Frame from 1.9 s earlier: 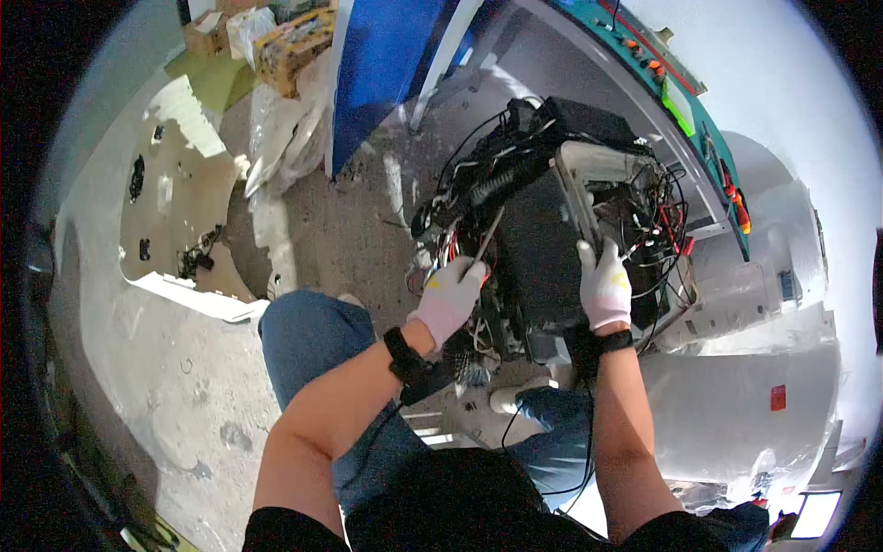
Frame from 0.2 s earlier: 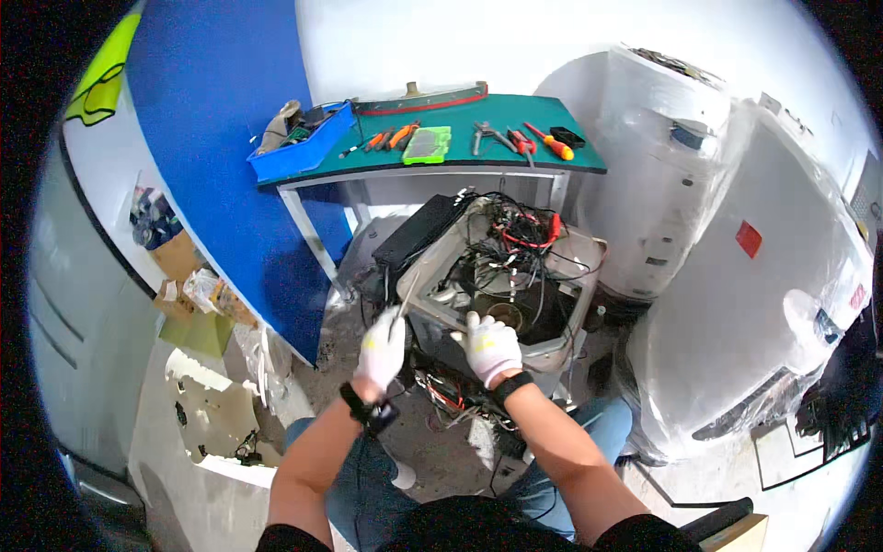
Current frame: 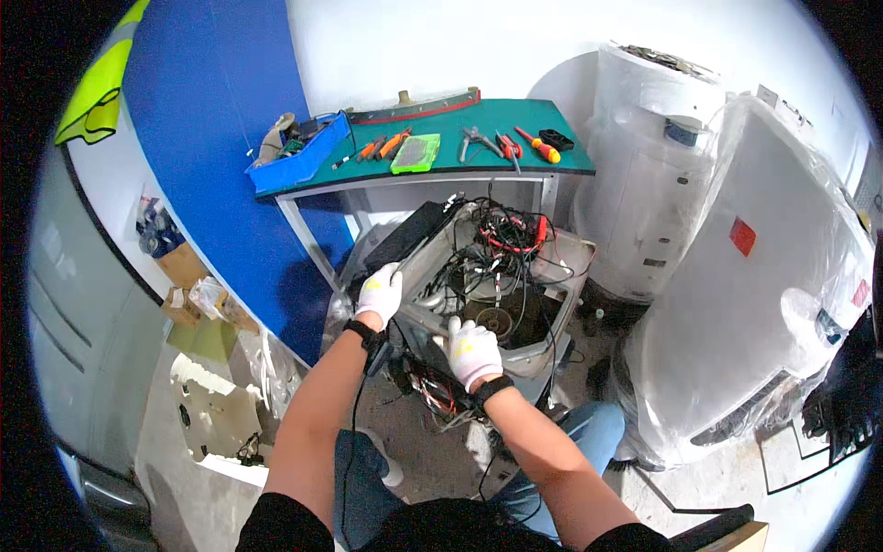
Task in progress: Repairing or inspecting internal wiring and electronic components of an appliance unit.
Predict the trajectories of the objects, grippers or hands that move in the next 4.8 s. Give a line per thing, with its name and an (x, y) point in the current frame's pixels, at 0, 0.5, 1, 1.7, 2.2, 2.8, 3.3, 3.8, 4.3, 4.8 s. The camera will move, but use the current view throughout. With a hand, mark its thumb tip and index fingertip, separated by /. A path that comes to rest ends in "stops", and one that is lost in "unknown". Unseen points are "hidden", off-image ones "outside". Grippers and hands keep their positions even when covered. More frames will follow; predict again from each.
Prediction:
long thick metal hex key: (404, 266) (421, 184) (454, 152) (463, 152) stops
clear plastic water bottle: hidden hidden (581, 301) (581, 301) (581, 301) (581, 301) (574, 314) (569, 323) (565, 329) (581, 328)
left hand: (400, 273)/(399, 266) (423, 196)/(425, 202) (444, 157)/(426, 148) (442, 314)/(445, 317) (433, 332)/(435, 330) (436, 331)/(437, 328) (441, 345)/(446, 336) (429, 352)/(420, 345) (412, 357)/(408, 346) (424, 341)/(414, 336)
right hand: (439, 338)/(460, 328) (446, 347)/(467, 337) (435, 348)/(452, 330) (482, 371)/(488, 339) (619, 357)/(614, 358) (652, 270)/(635, 276) (578, 323)/(574, 314) (537, 397)/(538, 387) (547, 334)/(557, 332) (570, 330)/(590, 323)

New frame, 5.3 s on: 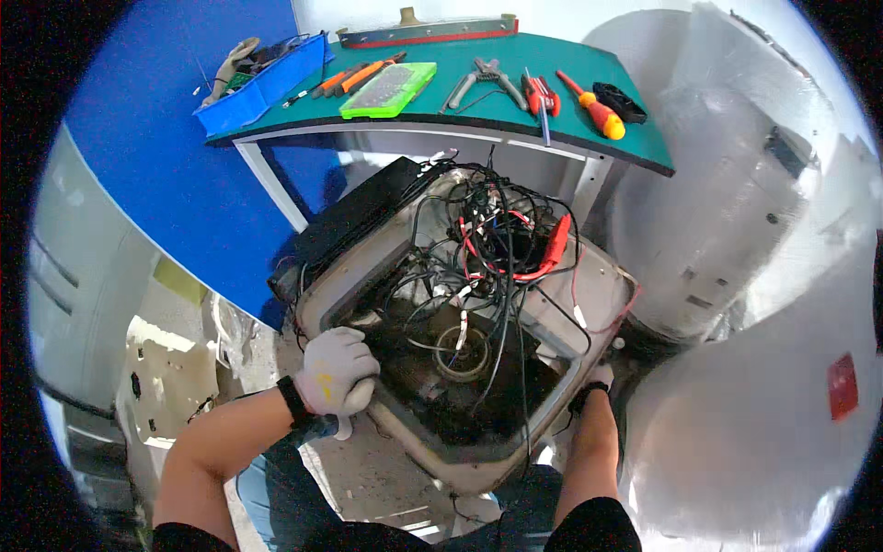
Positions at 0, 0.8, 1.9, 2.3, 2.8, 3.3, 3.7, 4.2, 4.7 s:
small thin metal hex key: (479, 101) (479, 101) (479, 101) (479, 101) (483, 103) (335, 195) (237, 287) (256, 261) (279, 272)
left hand: (366, 383)/(369, 372) (405, 354)/(391, 347) (403, 374)/(391, 365) (352, 406)/(354, 390) (281, 312)/(289, 301) (213, 265)/(228, 259) (255, 269)/(284, 288) (258, 272)/(267, 272) (276, 278)/(284, 273)
right hand: (585, 358)/(595, 362) (412, 413)/(442, 372) (111, 317)/(152, 283) (507, 96)/(527, 96) (502, 122)/(505, 103) (478, 99)/(489, 86) (253, 314)/(240, 286) (273, 378)/(270, 347) (318, 351)/(320, 311)

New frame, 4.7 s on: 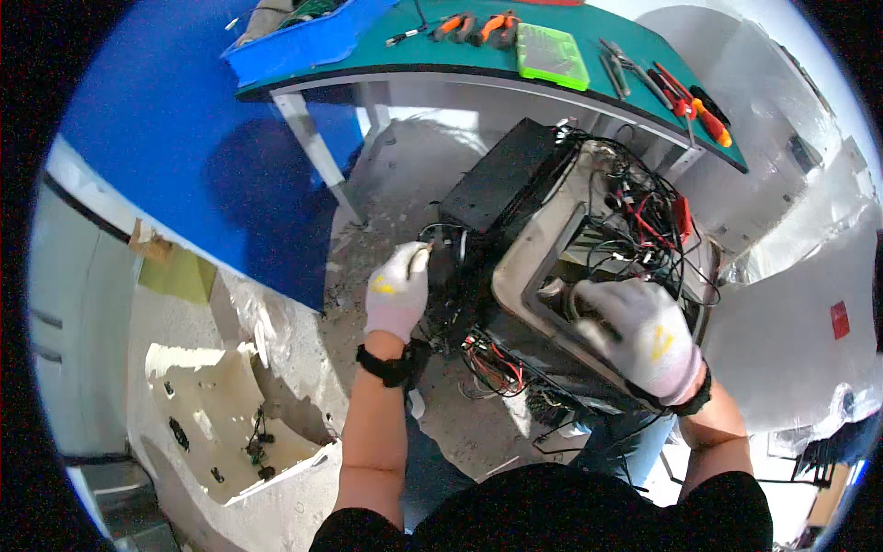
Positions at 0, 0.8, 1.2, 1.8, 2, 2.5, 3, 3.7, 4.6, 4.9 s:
small thin metal hex key: (430, 244) (440, 238) (442, 237) (446, 240) (447, 241) (450, 244) (522, 274) (606, 60) hidden hidden
left hand: (423, 252)/(422, 245) (434, 243)/(432, 241) (440, 246)/(434, 242) (439, 246)/(434, 246) (451, 256)/(443, 258) (446, 247)/(444, 242) (515, 303)/(495, 240) (436, 245)/(414, 210) (425, 238)/(412, 207) (429, 238)/(419, 209)
right hand: (588, 327)/(588, 288) (553, 368)/(561, 331) (553, 362)/(560, 331) (554, 359)/(560, 329) (554, 358)/(562, 327) (572, 364)/(585, 326) (529, 273)/(527, 266) (594, 75)/(606, 59) (660, 90)/(682, 80) (660, 105)/(678, 95)

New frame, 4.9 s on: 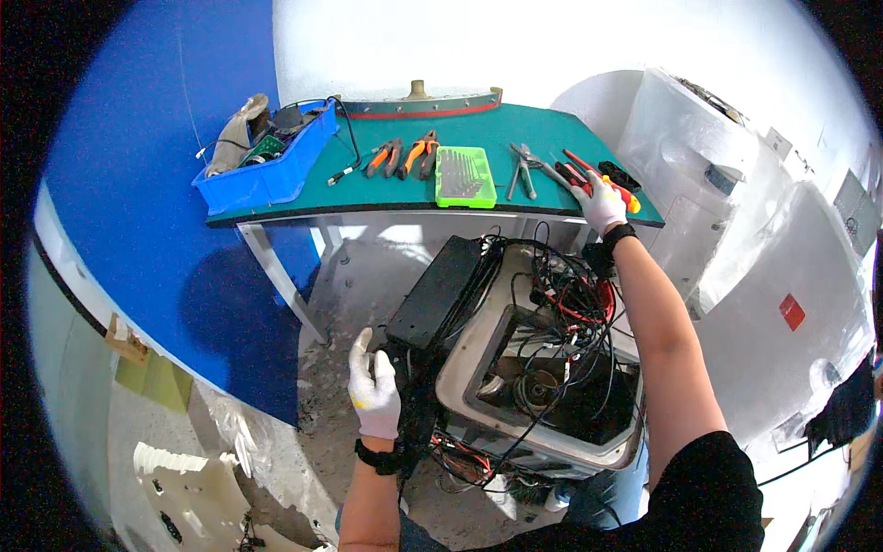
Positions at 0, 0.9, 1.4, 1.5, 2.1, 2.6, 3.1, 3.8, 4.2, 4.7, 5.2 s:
red folding hex key set: (575, 178) (394, 396) (368, 411) (390, 415) (442, 397) (483, 407) (493, 428) (504, 444) (496, 445) (497, 432) (488, 451)
left hand: (380, 356)/(368, 332) (372, 396)/(411, 357) (331, 388)/(403, 367) (360, 387)/(427, 377) (438, 395)/(455, 373) (476, 408)/(489, 395) (488, 406)/(515, 420) (501, 425)/(521, 437) (503, 425)/(519, 436) (503, 420)/(515, 416) (487, 420)/(516, 436)
right hand: (573, 189)/(590, 173) (435, 434)/(433, 376) (464, 461)/(459, 443) (453, 446)/(447, 419) (466, 422)/(460, 361) (492, 432)/(512, 372) (540, 436)/(529, 427) (570, 373)/(561, 362) (562, 385)/(572, 352) (562, 387)/(562, 362) (545, 351)/(534, 357)

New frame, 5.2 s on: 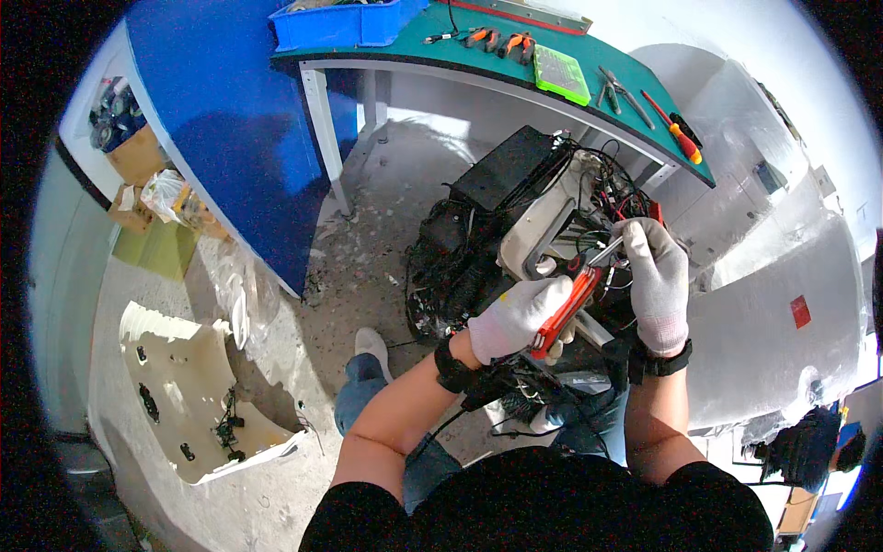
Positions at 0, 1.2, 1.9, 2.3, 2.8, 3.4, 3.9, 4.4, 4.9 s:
red folding hex key set: (566, 309) (527, 260) (534, 251) (532, 269) (540, 281) (526, 273) (432, 178) (388, 181) (431, 177)
left hand: (563, 282)/(577, 311) (506, 242)/(550, 249) (532, 254)/(545, 234) (527, 256)/(536, 262) (530, 250)/(555, 283) (536, 289)/(539, 276) (407, 231)/(434, 182) (415, 182)/(405, 169) (452, 183)/(445, 171)
right hand: (633, 226)/(617, 233) (529, 313)/(535, 269) (550, 285)/(554, 221) (584, 264)/(581, 196) (602, 217)/(587, 211) (572, 208)/(557, 216) (536, 184)/(517, 188) (541, 282)/(544, 263) (533, 303)/(539, 283)

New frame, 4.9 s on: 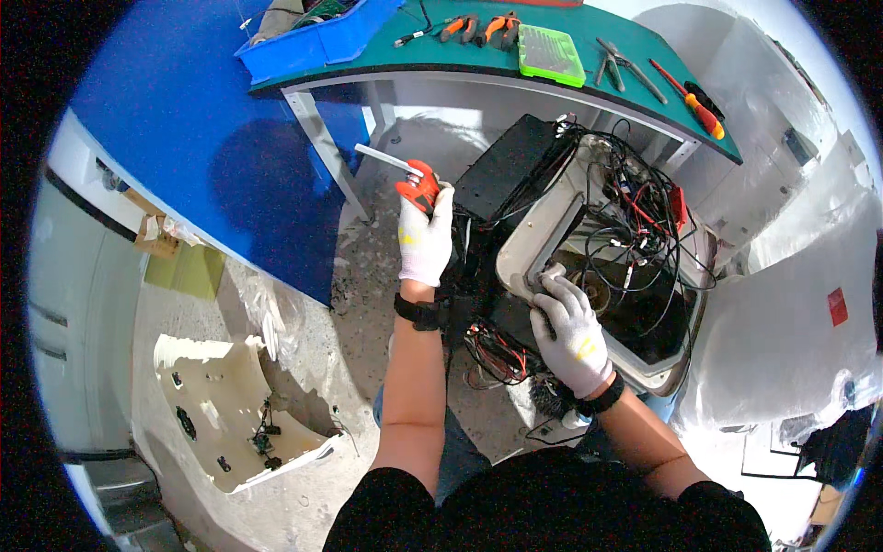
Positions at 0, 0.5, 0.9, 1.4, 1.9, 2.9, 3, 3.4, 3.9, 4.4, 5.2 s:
red folding hex key set: (421, 190) (525, 251) (535, 257) (485, 170) (477, 176) (463, 179) (461, 179) (458, 184) (459, 164) (437, 163) (445, 168)
left hand: (443, 194)/(435, 182) (523, 281)/(517, 240) (546, 290)/(527, 229) (361, 199)/(347, 188) (351, 202)/(363, 193) (423, 199)/(420, 187) (431, 199)/(424, 184) (455, 212)/(446, 190) (459, 197)/(441, 174) (441, 186)/(431, 173) (461, 213)/(445, 182)
right hand: (539, 315)/(543, 295) (535, 308)/(593, 193) (515, 285)/(518, 210) (460, 151)/(482, 132) (445, 170)/(475, 145) (456, 128)/(445, 161) (453, 130)/(444, 162) (448, 147)/(441, 159) (438, 169)/(460, 140) (410, 165)/(430, 136) (417, 174)/(443, 140)

